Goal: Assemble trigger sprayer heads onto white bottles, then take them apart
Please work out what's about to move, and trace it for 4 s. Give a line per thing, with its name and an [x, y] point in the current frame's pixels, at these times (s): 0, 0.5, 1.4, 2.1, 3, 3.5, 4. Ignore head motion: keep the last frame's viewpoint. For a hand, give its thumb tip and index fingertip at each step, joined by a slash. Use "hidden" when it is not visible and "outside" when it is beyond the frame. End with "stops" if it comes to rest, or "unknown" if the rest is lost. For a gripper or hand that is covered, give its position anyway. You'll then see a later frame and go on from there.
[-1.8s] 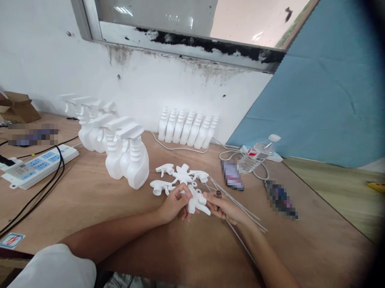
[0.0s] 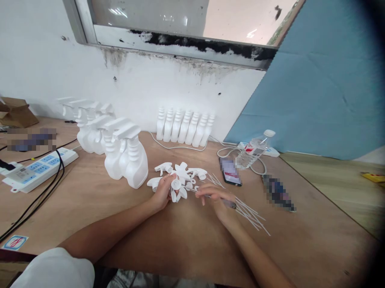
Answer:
small clear-handled screwdriver: [225, 202] [208, 213] [214, 199] [211, 200] [226, 191] [285, 185] [289, 190]
right hand: [210, 195]/[197, 196] [193, 198]/[188, 202] [196, 187]/[191, 197] [199, 192]/[185, 196] [215, 177]/[201, 178] [278, 179]/[277, 181] [282, 184]/[280, 187]

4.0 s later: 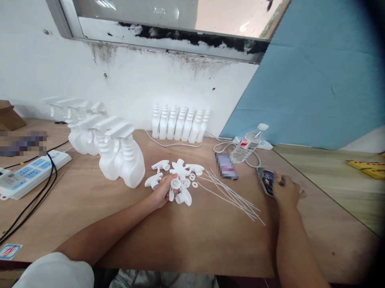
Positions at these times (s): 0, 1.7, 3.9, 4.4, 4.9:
right hand: [276, 175]/[274, 179] [278, 181]/[276, 181] [276, 180]/[274, 179] [261, 187]/[292, 185] unknown

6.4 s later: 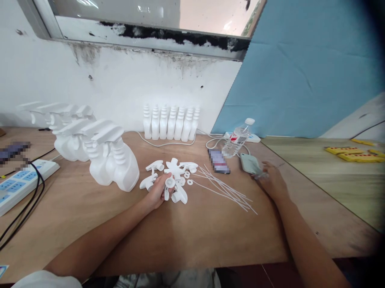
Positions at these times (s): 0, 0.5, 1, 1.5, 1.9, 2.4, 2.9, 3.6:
white trigger sprayer head: [169, 185] [169, 185] [169, 185] [166, 183] [178, 200] [171, 205] stops
small clear-handled screwdriver: [263, 174] [266, 174] [265, 174] [202, 175] [212, 174] [211, 175] [211, 176] [221, 171]
white plastic bottle: [125, 166] [125, 166] [125, 166] [125, 166] [125, 166] [125, 166] [125, 166] [154, 166]
white trigger sprayer head: [109, 134] [109, 134] [109, 134] [109, 134] [109, 134] [109, 134] [109, 134] [190, 136]
left hand: [173, 173]/[170, 185] [172, 173]/[170, 185] [172, 172]/[171, 184] [167, 173]/[169, 174] [179, 201]/[180, 195] [176, 204]/[179, 197] [121, 174]/[108, 169] [147, 177]/[140, 166]
right hand: [254, 174]/[260, 173] [251, 173]/[264, 170] [258, 165]/[256, 167] [192, 173]/[195, 173] [201, 181]/[207, 169] [205, 174]/[211, 173] [206, 172]/[208, 173] [209, 163]/[209, 164]

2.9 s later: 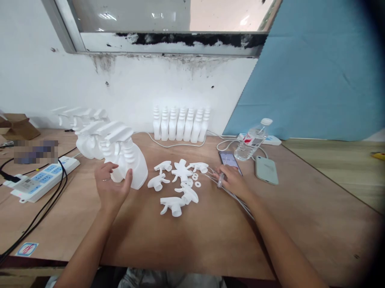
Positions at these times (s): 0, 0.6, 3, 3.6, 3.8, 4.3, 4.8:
small clear-handled screwdriver: [221, 179] [231, 175] [384, 104] [288, 122] [253, 139] [201, 164] [201, 182]
white plastic bottle: [135, 166] [160, 166] [195, 130] stops
white trigger sprayer head: [121, 134] [196, 137] outside [312, 105] [238, 126] [183, 164] [184, 174]
thin white dip tube: hidden hidden [309, 152] [274, 187] [249, 184] [225, 199] hidden
left hand: [130, 172]/[118, 166] [154, 176]/[147, 165] [188, 135]/[188, 129] [188, 137]/[186, 131] [190, 145]/[189, 143] [175, 165]/[184, 179] [180, 174]/[179, 173]
right hand: [215, 174]/[218, 176] [218, 166]/[217, 166] outside [327, 110]/[292, 116] [247, 126]/[242, 137] [186, 168]/[188, 174] [189, 181]/[187, 187]

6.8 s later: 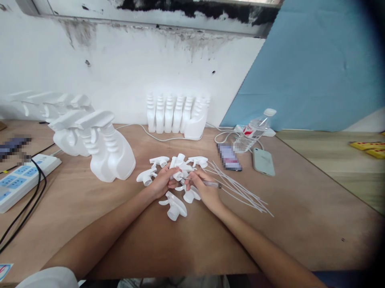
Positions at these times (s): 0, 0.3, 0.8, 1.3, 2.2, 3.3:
small clear-handled screwdriver: [209, 184] [206, 185] [195, 201] [214, 196] [227, 175] [242, 165]
white trigger sprayer head: [177, 175] [176, 174] [175, 174] [174, 174] [175, 179] [172, 187]
white plastic bottle: [120, 155] [120, 155] [120, 155] [120, 155] [120, 155] [128, 158]
white trigger sprayer head: [98, 120] [98, 120] [98, 120] [98, 120] [98, 120] [121, 117]
left hand: [181, 167]/[177, 171] [178, 166]/[175, 172] [178, 165]/[177, 176] [177, 165]/[176, 172] [177, 181]/[178, 170] [114, 110]/[109, 103]
right hand: [191, 172]/[189, 181] [189, 173]/[184, 182] [179, 189]/[172, 182] [197, 179]/[188, 176] [215, 164]/[206, 175] [233, 150]/[211, 154]

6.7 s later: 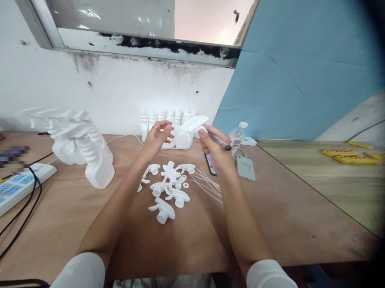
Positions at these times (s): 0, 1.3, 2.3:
small clear-handled screwdriver: [218, 141] [211, 152] [191, 157]
white trigger sprayer head: [193, 126] [158, 141] [160, 142]
left hand: [169, 125]/[171, 126] [163, 130]/[158, 137] [166, 132]/[161, 142]
right hand: [200, 131]/[195, 133] [184, 140]/[184, 140] [171, 145]/[178, 153]

